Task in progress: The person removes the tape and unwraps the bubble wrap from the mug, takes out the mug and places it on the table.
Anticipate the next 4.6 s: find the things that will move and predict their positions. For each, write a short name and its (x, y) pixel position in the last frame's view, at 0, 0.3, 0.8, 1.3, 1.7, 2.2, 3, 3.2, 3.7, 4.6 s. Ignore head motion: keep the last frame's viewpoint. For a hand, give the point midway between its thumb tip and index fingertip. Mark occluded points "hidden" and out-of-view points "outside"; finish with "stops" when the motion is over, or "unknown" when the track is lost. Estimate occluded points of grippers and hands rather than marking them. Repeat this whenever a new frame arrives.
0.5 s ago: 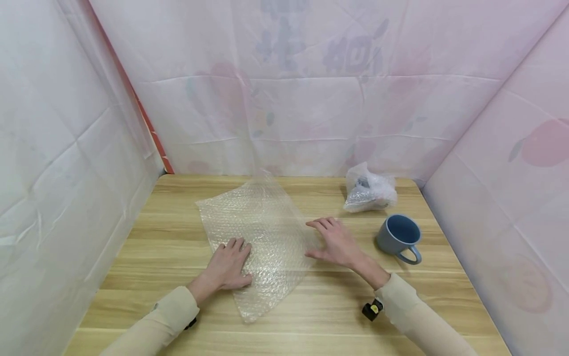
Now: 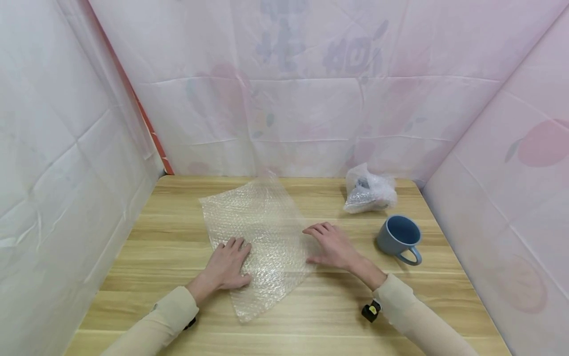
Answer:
clear bubble wrap sheet: (257, 241) (256, 240) (255, 240) (253, 238) (255, 238) (254, 237) (250, 234) (246, 233) (239, 231) (232, 231)
left hand: (257, 264) (256, 263) (254, 262) (248, 261) (248, 261) (248, 259) (260, 262) (263, 262) (270, 269) (271, 271)
right hand: (313, 248) (313, 252) (311, 258) (311, 261) (310, 262) (308, 261) (296, 263) (293, 264) (285, 265) (277, 266)

